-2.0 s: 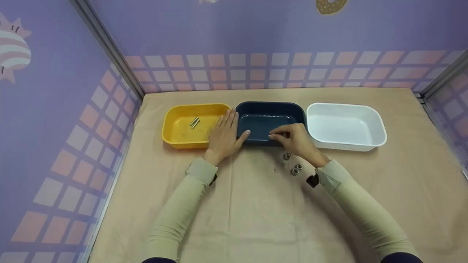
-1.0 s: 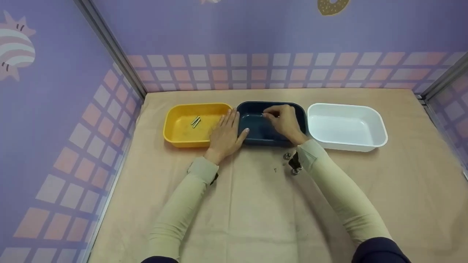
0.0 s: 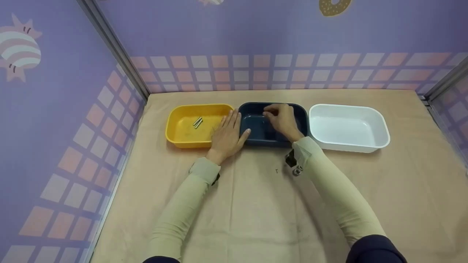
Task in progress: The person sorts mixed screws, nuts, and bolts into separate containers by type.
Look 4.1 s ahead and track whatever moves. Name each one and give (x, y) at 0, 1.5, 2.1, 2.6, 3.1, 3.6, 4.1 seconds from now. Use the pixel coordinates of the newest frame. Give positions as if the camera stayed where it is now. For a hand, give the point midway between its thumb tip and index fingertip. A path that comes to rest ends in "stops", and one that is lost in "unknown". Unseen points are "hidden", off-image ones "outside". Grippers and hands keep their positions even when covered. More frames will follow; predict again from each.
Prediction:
right hand: (262, 108) (265, 128) (271, 142) (274, 159) (273, 168) stops

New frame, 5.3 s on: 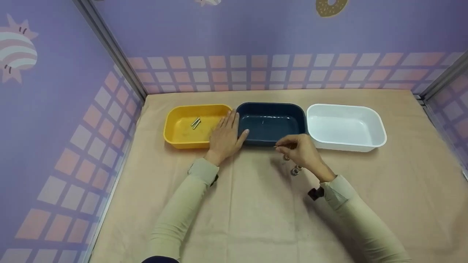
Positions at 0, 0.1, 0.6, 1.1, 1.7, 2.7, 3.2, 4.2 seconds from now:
small silver screw: (275, 147) (275, 144) (273, 130) (271, 119) (269, 113) (263, 129) stops
right hand: (273, 145) (273, 142) (271, 128) (269, 117) (267, 110) (269, 111) (271, 118) (278, 138)

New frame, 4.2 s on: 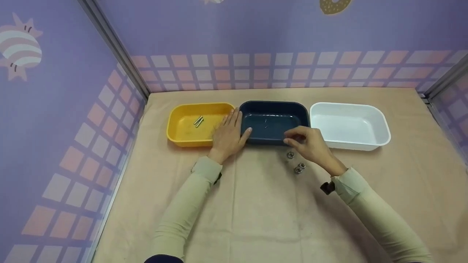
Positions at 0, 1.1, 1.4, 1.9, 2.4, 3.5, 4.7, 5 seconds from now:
small silver screw: (287, 163) (287, 163) (287, 163) (285, 163) (285, 162) (282, 153) (281, 126) (281, 121)
right hand: (282, 136) (284, 155) (283, 159) (283, 160) (283, 160) (279, 151) (280, 124) (279, 119)

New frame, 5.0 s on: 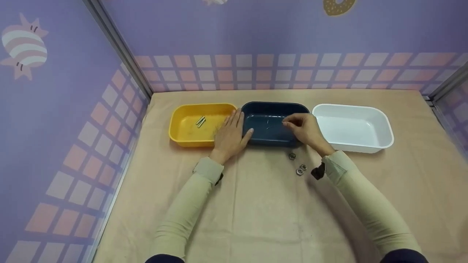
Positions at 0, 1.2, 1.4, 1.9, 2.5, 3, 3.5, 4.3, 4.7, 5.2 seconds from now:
small silver screw: (283, 122) (270, 128) stops
right hand: (281, 120) (278, 111) (279, 111) (287, 114) (304, 114) (324, 116) (338, 119) (357, 127) (365, 128) (374, 126)

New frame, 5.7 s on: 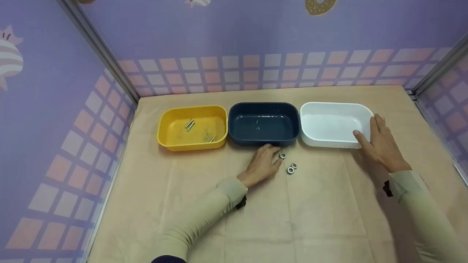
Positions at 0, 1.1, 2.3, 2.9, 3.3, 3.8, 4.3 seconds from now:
silver hex nut: (282, 156) (283, 159) (300, 152) (314, 140) (318, 129) (326, 124) (329, 120)
left hand: (279, 151) (283, 156) (299, 151) (313, 139) (317, 128) (325, 123) (328, 118)

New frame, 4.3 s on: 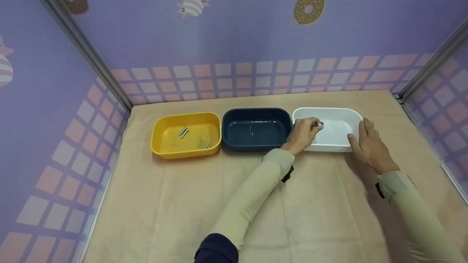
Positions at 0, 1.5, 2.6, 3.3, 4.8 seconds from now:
silver hex nut: (320, 124) hidden (308, 129) stops
left hand: (319, 122) (308, 120) (297, 142) (291, 160) (283, 174)

